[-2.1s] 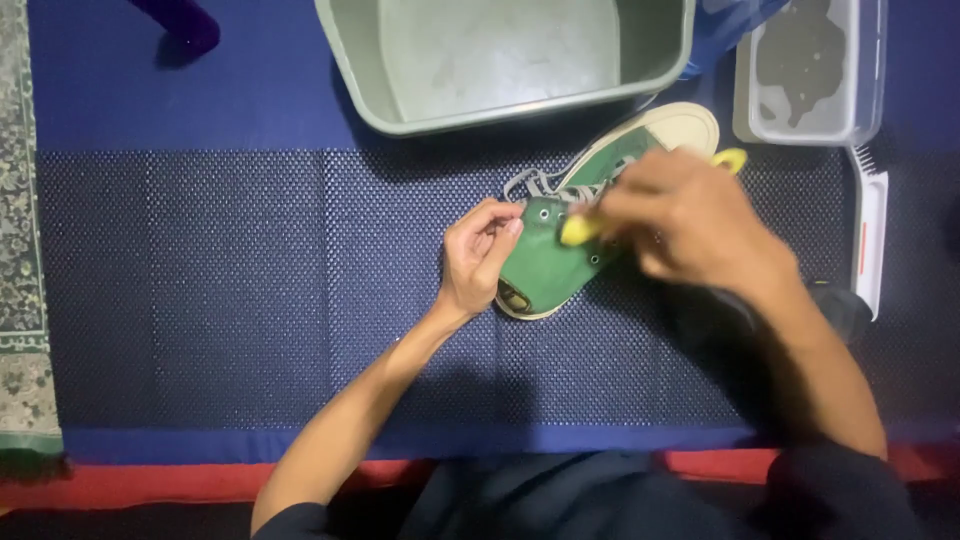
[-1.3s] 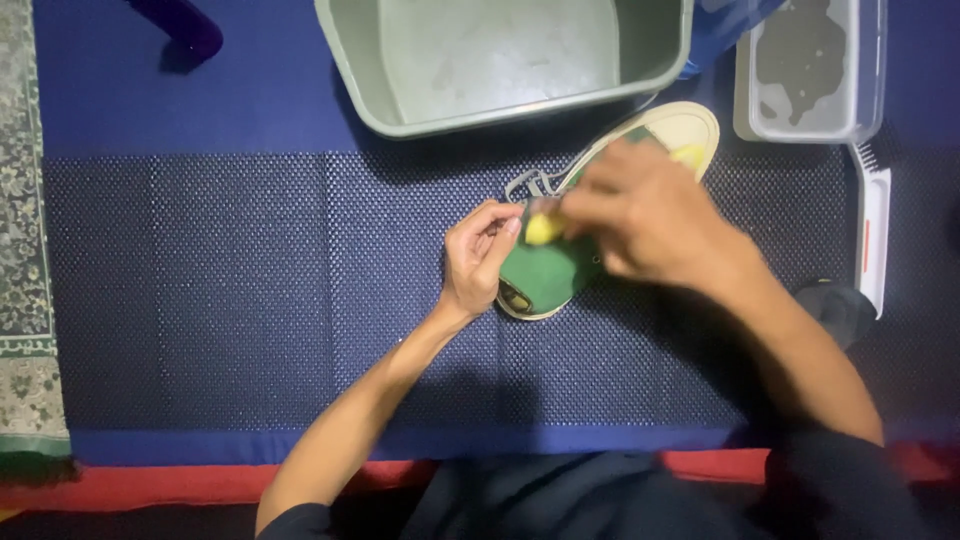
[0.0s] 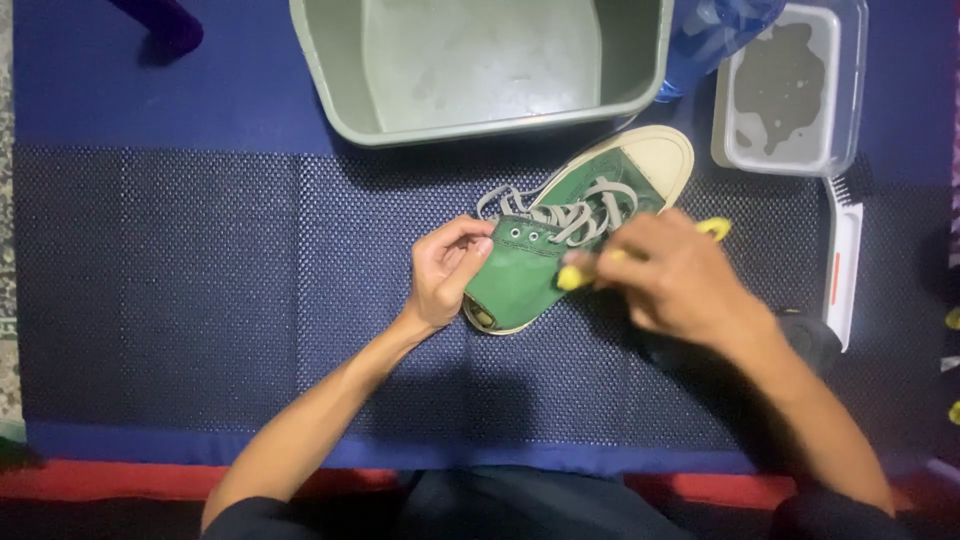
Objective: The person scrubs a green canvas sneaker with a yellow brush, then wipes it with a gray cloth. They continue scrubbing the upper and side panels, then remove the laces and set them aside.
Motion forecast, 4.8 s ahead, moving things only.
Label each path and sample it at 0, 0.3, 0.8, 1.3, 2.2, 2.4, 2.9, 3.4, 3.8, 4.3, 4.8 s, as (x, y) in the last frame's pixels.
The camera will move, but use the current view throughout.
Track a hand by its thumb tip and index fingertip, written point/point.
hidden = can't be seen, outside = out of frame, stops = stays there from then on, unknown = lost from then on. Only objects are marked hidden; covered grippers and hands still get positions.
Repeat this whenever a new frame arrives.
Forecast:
yellow brush: (643, 252) (646, 254) (672, 242) (692, 232) (714, 226) (740, 201) (715, 216) (722, 198) (705, 212) (697, 204) (762, 240)
left hand: (489, 241)/(500, 236) (491, 243)/(502, 235) (489, 242)/(499, 241) (488, 242)/(494, 245) (486, 242)/(492, 251) (485, 240)/(491, 251) (486, 241)/(486, 259) stops
right hand: (617, 272)/(605, 280) (619, 270)/(603, 284) (630, 257)/(628, 267) (641, 242)/(650, 256) (665, 242)/(645, 247) (715, 226)/(687, 225) (678, 238)/(652, 227) (698, 210)/(675, 226) (673, 233)/(656, 233) (651, 223)/(649, 222) (755, 256)/(748, 205)

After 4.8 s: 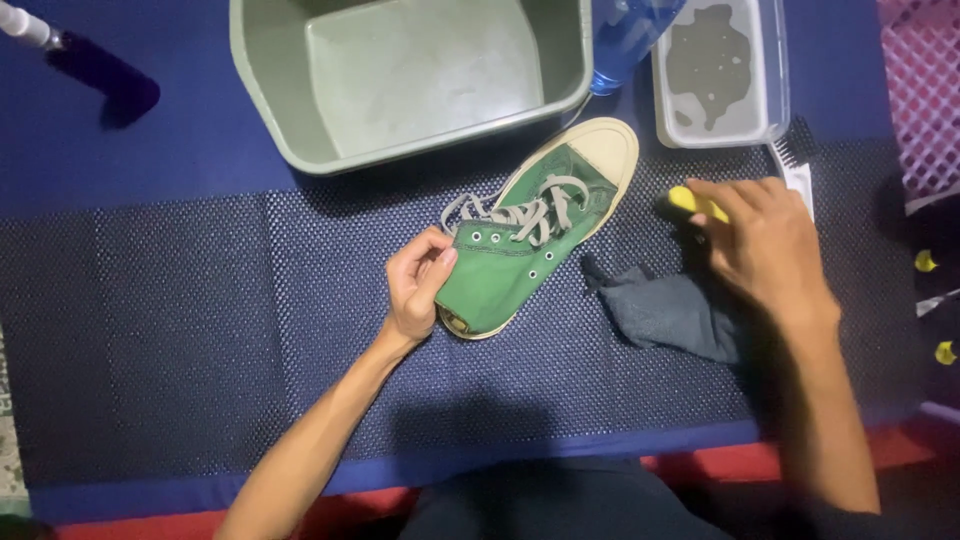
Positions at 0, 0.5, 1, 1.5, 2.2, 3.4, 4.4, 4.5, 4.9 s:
yellow brush: (713, 214) (717, 241) stops
gray cloth: (675, 315) (698, 269) (658, 303) (645, 296) (604, 294) (496, 223) (550, 266) (489, 233) (582, 196)
right hand: (708, 231)/(693, 183) (679, 252)/(672, 225) (547, 303)/(528, 294) (553, 286)/(529, 279) (513, 285)/(487, 274) (518, 236)/(481, 238) (469, 296)/(442, 298) (506, 260)/(482, 260) (588, 226)/(555, 215)

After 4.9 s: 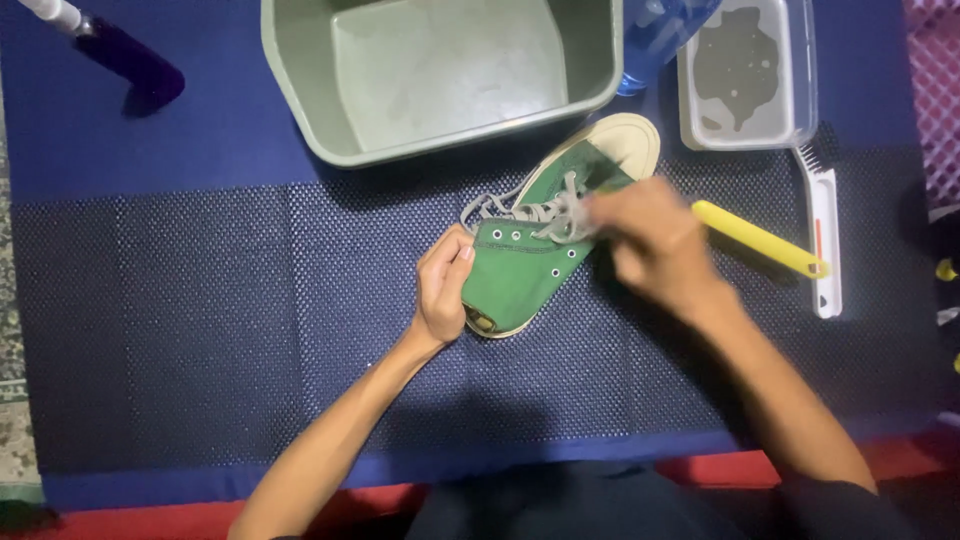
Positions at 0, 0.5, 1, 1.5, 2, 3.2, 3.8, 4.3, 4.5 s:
gray cloth: (607, 195) (603, 219) (603, 199) (582, 220) (635, 227) (602, 237) (597, 249) (589, 256) (591, 254)
right hand: (612, 225)/(581, 214) (590, 230)/(563, 241) (615, 220)/(590, 214) (585, 237)/(560, 234) (569, 243)/(547, 236) (543, 251)/(505, 249) (494, 238)/(463, 257) (508, 277)/(464, 284) (516, 250)/(477, 255)

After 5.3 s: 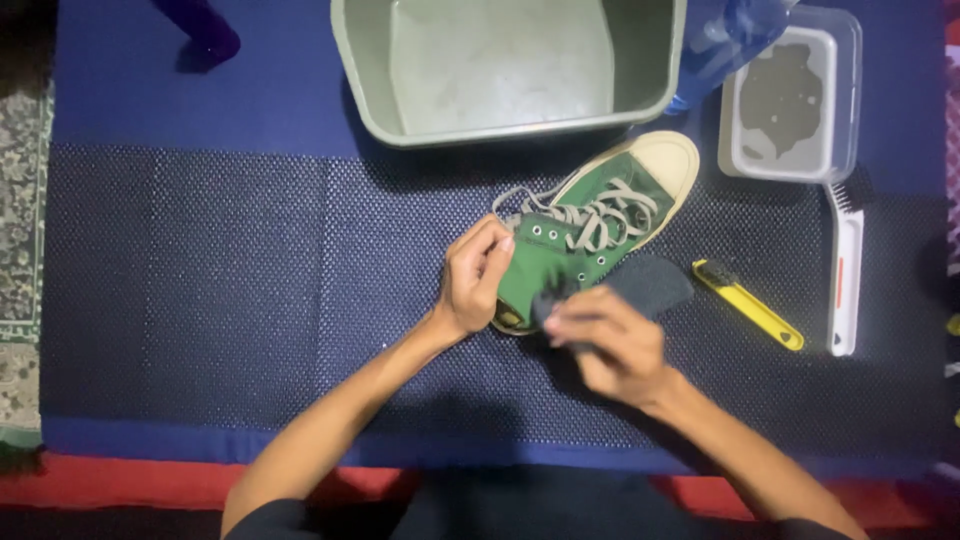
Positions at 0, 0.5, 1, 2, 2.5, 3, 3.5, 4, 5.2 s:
green canvas sneaker: (588, 229) (598, 225) (609, 225) (600, 220) (600, 221) (605, 217) (596, 254) (599, 255) (589, 218)
gray cloth: (627, 288) (620, 281) (612, 286) (639, 268) (613, 258) (666, 224) (668, 235) (668, 182) (808, 272)
left hand: (508, 238)/(506, 263) (565, 232)/(551, 238) (564, 237)/(551, 243) (537, 217)/(530, 232) (532, 216)/(527, 233) (554, 255)/(546, 264) (629, 370)/(599, 398) (629, 381)/(596, 411) (591, 297)/(568, 321)
right hand: (571, 330)/(550, 330) (533, 321)/(521, 310) (488, 330)/(487, 324) (581, 294)/(579, 288) (636, 251)/(621, 241) (700, 197)/(688, 187) (602, 250)/(589, 239) (658, 184)/(658, 176) (882, 256)/(881, 223)

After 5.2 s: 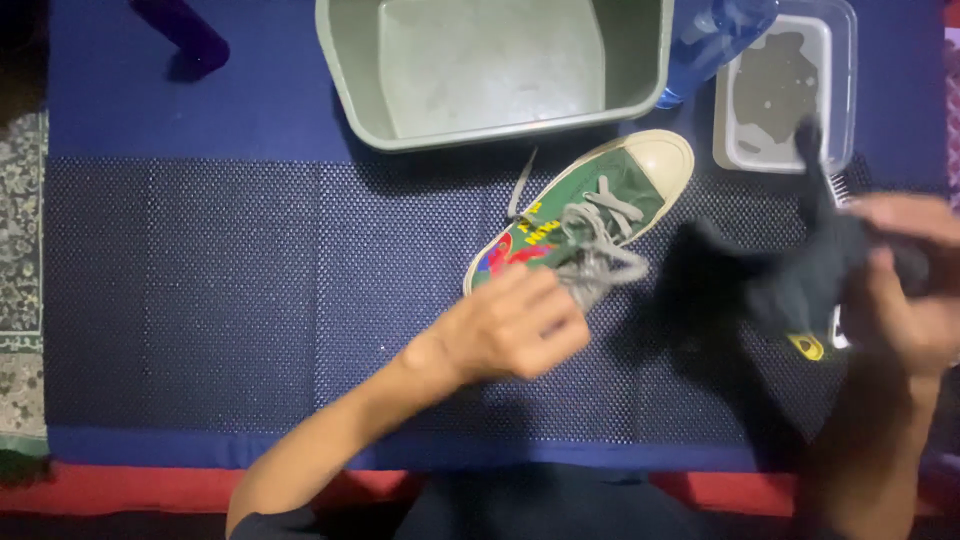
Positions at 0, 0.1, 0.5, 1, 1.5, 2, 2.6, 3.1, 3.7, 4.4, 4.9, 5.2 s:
yellow brush: (801, 339) (801, 339) (782, 306) (769, 285) (621, 213) (633, 199) (642, 180) (610, 192) (629, 189) (651, 182) (634, 211) (655, 187)
gray cloth: (802, 270) (750, 341) (582, 350) stops
left hand: (580, 301)/(559, 325) (557, 270)/(531, 287) (506, 231)/(492, 239) (495, 234)/(489, 250) (514, 239)/(527, 217) (505, 230)/(523, 213) (510, 245)/(518, 215) stops
right hand: (875, 253)/(874, 220) (825, 343)/(810, 317) (711, 287)/(729, 252) (792, 290)/(793, 267) (585, 245)/(545, 220) (602, 205)/(557, 192) (588, 189)/(588, 195) (563, 213)/(560, 220) (589, 195)/(579, 223) (601, 200)/(590, 215) (593, 245)/(563, 249) (619, 205)/(600, 222)

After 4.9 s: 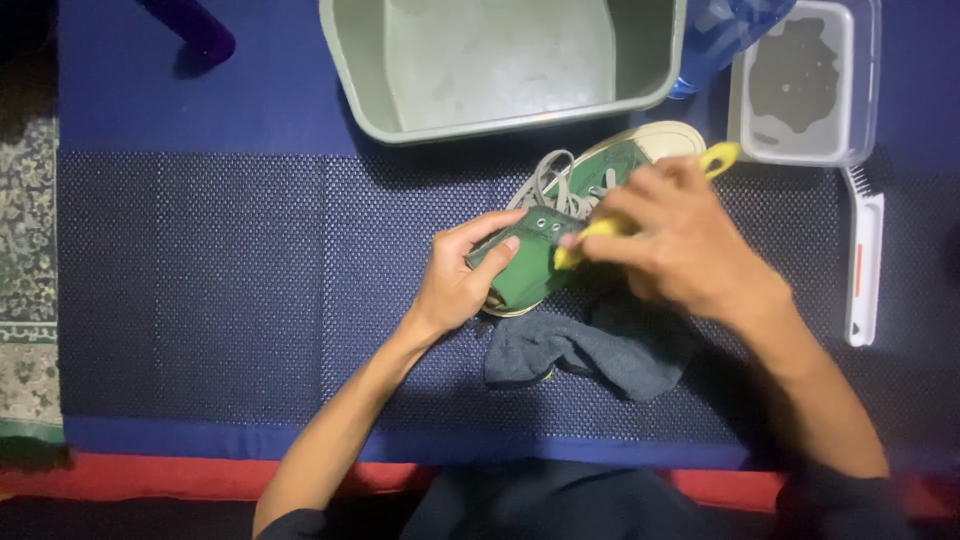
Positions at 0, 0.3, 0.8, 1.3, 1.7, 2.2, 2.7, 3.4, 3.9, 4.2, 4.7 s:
yellow brush: (645, 207) (666, 182) (634, 200) (622, 217) (627, 221) (662, 197) (682, 185) (666, 205) (677, 200) (714, 176) (690, 197)
left hand: (515, 242)/(525, 212) (516, 240)/(524, 210) (521, 250)/(529, 216) (524, 260)/(531, 216) (520, 256)/(527, 215) (519, 253)/(527, 212) stops
right hand: (603, 240)/(571, 245) (629, 200)/(610, 218) (562, 221)/(567, 228) (574, 246)/(564, 245) (598, 245)/(559, 251) (636, 229)/(606, 237) (637, 217)/(611, 215) (631, 244)/(596, 248) (647, 228)/(602, 237) (666, 193)/(629, 206) (653, 231)/(618, 234)

